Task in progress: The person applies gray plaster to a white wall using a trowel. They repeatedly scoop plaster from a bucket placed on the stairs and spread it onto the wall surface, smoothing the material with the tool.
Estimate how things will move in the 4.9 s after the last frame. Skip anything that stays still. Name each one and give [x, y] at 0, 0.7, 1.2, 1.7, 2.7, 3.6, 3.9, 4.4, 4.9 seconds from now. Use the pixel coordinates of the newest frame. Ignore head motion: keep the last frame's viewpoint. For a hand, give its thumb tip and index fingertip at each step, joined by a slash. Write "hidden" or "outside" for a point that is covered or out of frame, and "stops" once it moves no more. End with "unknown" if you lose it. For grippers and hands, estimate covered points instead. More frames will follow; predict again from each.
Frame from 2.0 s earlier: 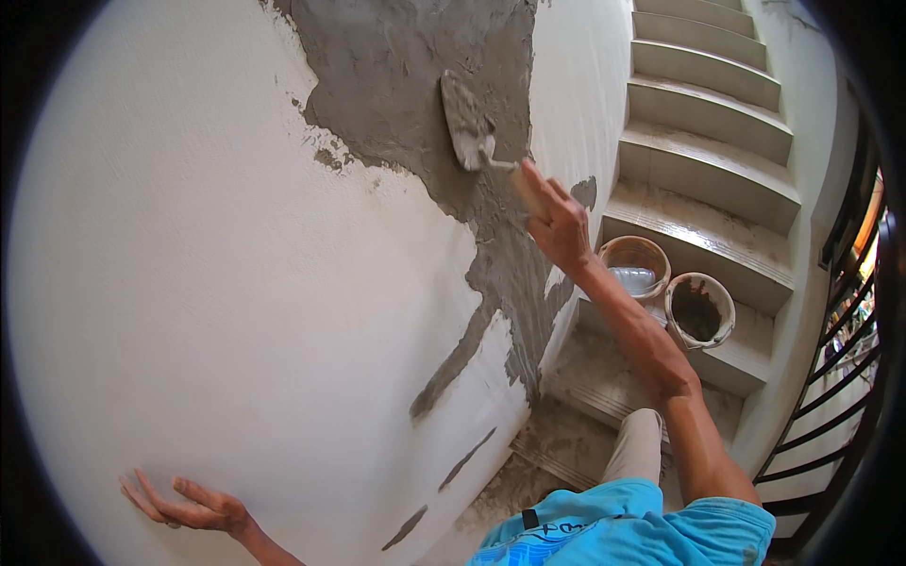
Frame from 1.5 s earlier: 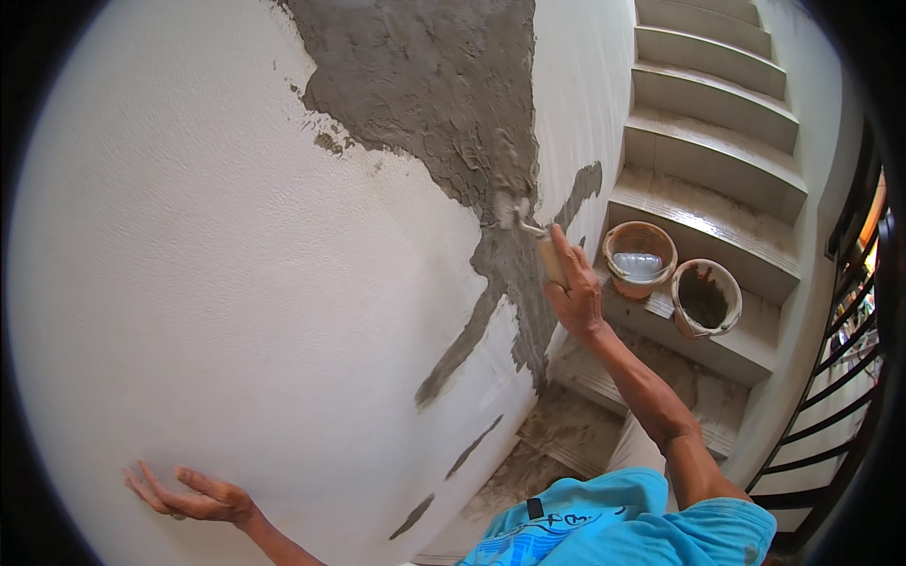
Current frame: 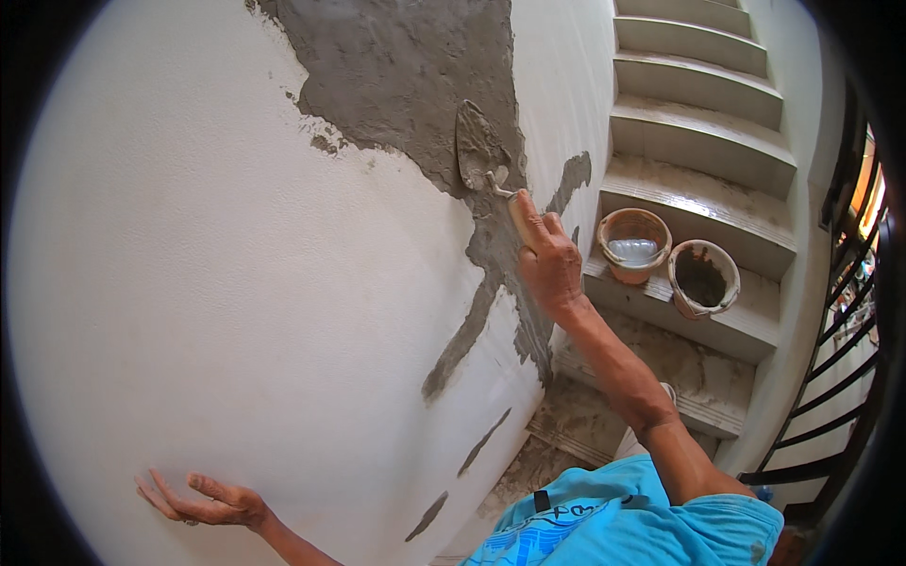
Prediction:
pointed trowel with wooden handle: [487, 170] [494, 188] [484, 160] [491, 187] [515, 250] [522, 244] [503, 235] [496, 228] [486, 239]
right hand: [535, 244]/[523, 191] [529, 262]/[525, 209] [523, 234]/[523, 178] [536, 261]/[533, 206] [541, 319]/[544, 268] [542, 314]/[551, 260] [530, 305]/[533, 255] [530, 305]/[533, 253] [529, 312]/[524, 260]

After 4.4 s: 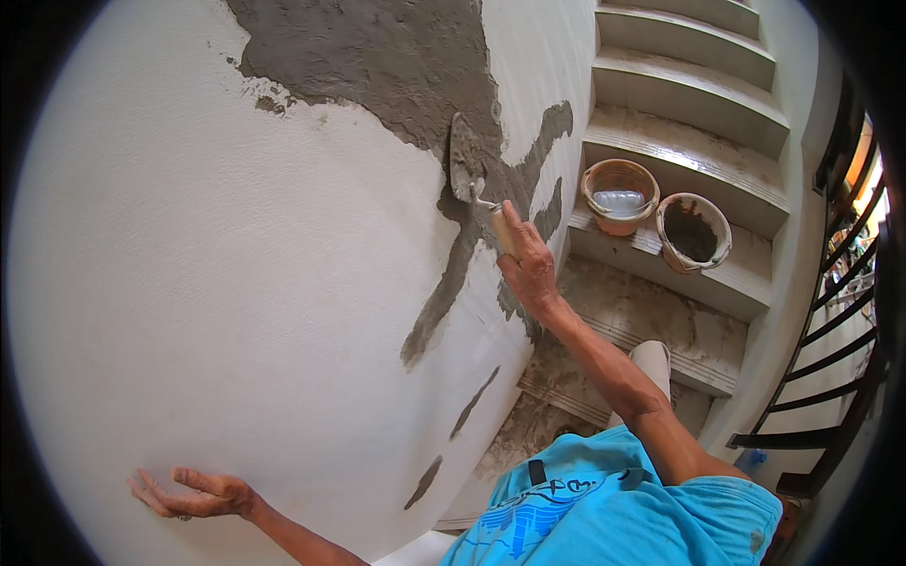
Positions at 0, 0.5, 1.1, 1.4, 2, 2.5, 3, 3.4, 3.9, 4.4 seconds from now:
pointed trowel with wooden handle: [471, 181] [460, 192] [454, 194] [457, 213] [466, 222] [462, 192] [458, 181] [442, 165] [483, 203] [477, 193]
right hand: [511, 260]/[511, 205] [510, 267]/[501, 212] [505, 273]/[497, 217] [506, 288]/[494, 234] [510, 295]/[503, 242] [497, 266]/[494, 213] [499, 262]/[497, 205] [493, 251]/[487, 192] [513, 276]/[512, 223] [512, 273]/[514, 217]

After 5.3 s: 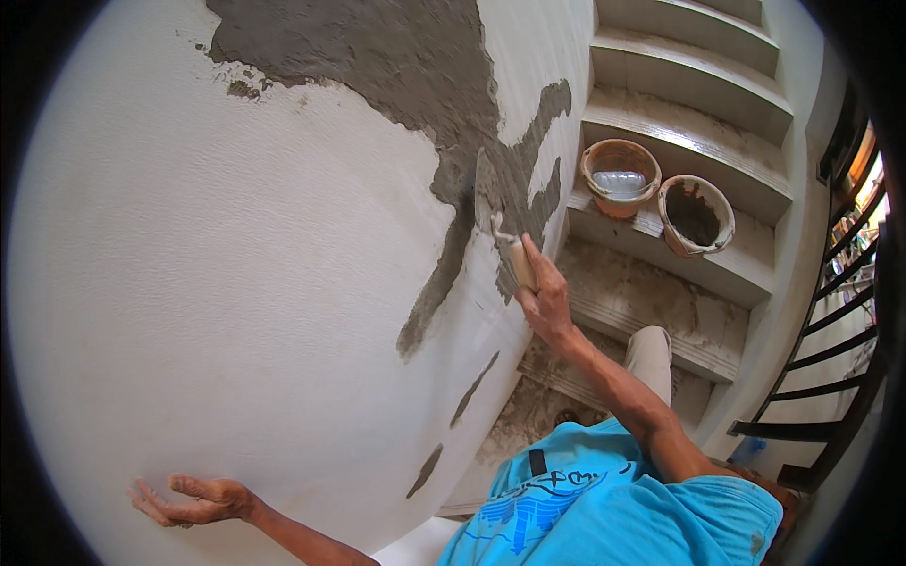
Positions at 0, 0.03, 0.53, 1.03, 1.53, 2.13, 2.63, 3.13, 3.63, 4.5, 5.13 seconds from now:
pointed trowel with wooden handle: [493, 215] [493, 208] [483, 240] [481, 206] [496, 209] [486, 206] [507, 196] [490, 208] [485, 199] [485, 193] [493, 214]
right hand: [526, 286]/[528, 233] [525, 280]/[527, 225] [527, 303]/[521, 254] [530, 275]/[520, 226] [539, 275]/[530, 226] [534, 276]/[525, 226] [541, 264]/[537, 215] [524, 274]/[525, 222] [529, 265]/[525, 212] [538, 262]/[527, 208] [534, 277]/[529, 229]

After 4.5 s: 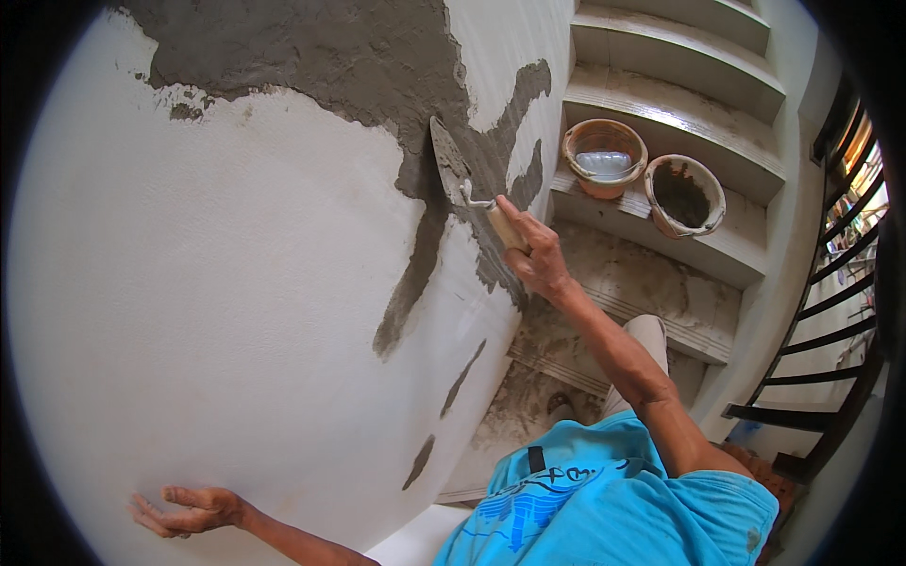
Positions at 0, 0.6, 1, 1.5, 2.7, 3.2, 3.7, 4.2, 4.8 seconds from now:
pointed trowel with wooden handle: [459, 184] [469, 205] [453, 172] [455, 163] [457, 171] [454, 174] [430, 175] [436, 148] [436, 128]
right hand: [517, 252]/[503, 197] [514, 267]/[506, 219] [498, 245]/[492, 192] [497, 239]/[495, 185] [491, 246]/[494, 186] [489, 249]/[491, 188] [480, 253]/[478, 190] [482, 226]/[480, 163] [487, 206]/[483, 139]

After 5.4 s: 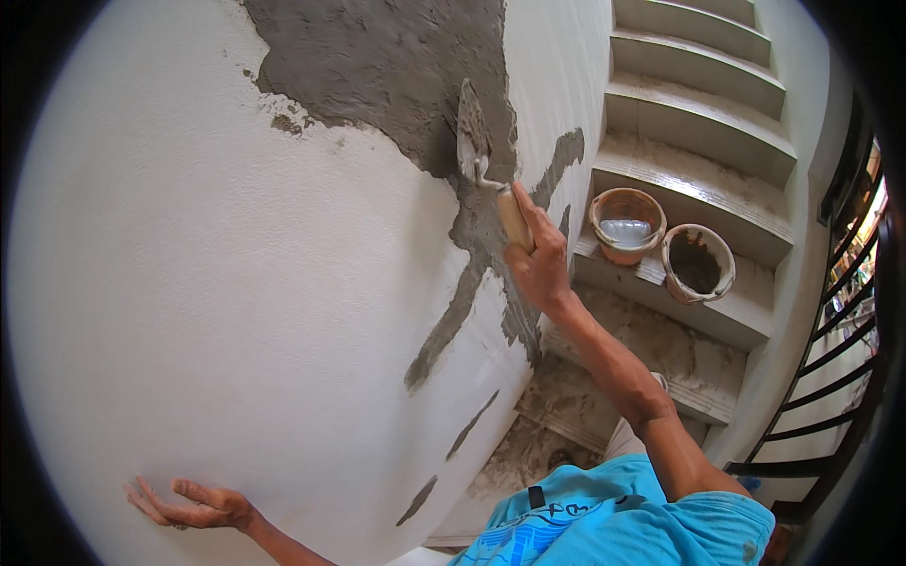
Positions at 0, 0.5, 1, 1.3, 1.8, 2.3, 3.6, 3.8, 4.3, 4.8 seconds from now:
pointed trowel with wooden handle: [476, 158] [458, 120] [451, 114] [446, 87] [448, 80] [472, 71] [476, 76] [453, 92] [458, 69] [471, 78]
right hand: [514, 245]/[514, 183] [506, 216]/[507, 144] [517, 198]/[505, 129] [521, 171]/[502, 107] [520, 159]/[501, 97] [531, 159]/[522, 94] [529, 158]/[520, 94] [514, 172]/[504, 109] [515, 155]/[510, 88] [529, 164]/[521, 98]

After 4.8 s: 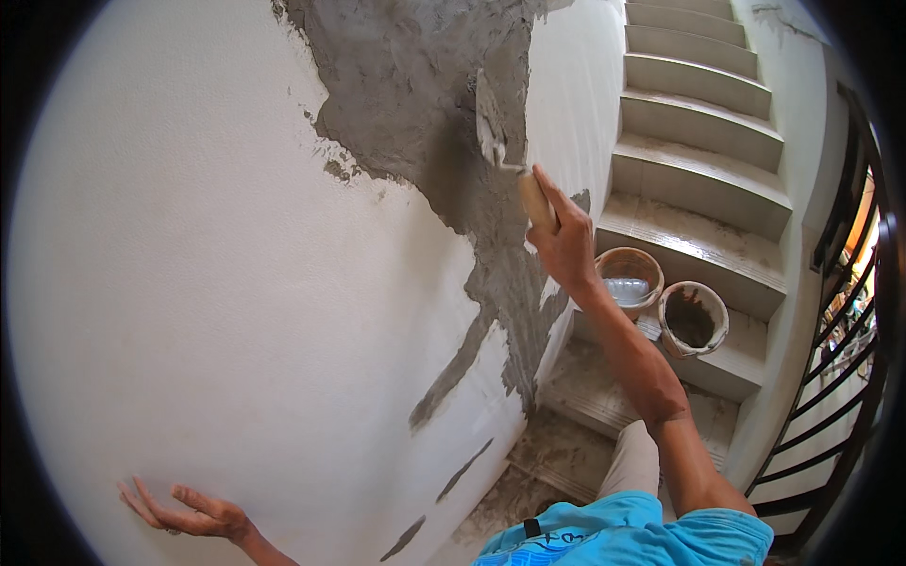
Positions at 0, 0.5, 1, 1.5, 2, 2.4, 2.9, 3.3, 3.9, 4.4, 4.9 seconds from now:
pointed trowel with wooden handle: [494, 143] [486, 138] [490, 126] [482, 132] [475, 146] [502, 150] [488, 161] [478, 107] [485, 156] [501, 131] [491, 125]
right hand: [540, 226]/[538, 166] [531, 221]/[531, 159] [533, 209]/[531, 149] [540, 215]/[531, 154] [524, 229]/[517, 168] [548, 232]/[543, 170] [543, 242]/[537, 181] [519, 188]/[518, 127] [529, 236]/[525, 177] [540, 213]/[540, 152] [528, 209]/[530, 148]

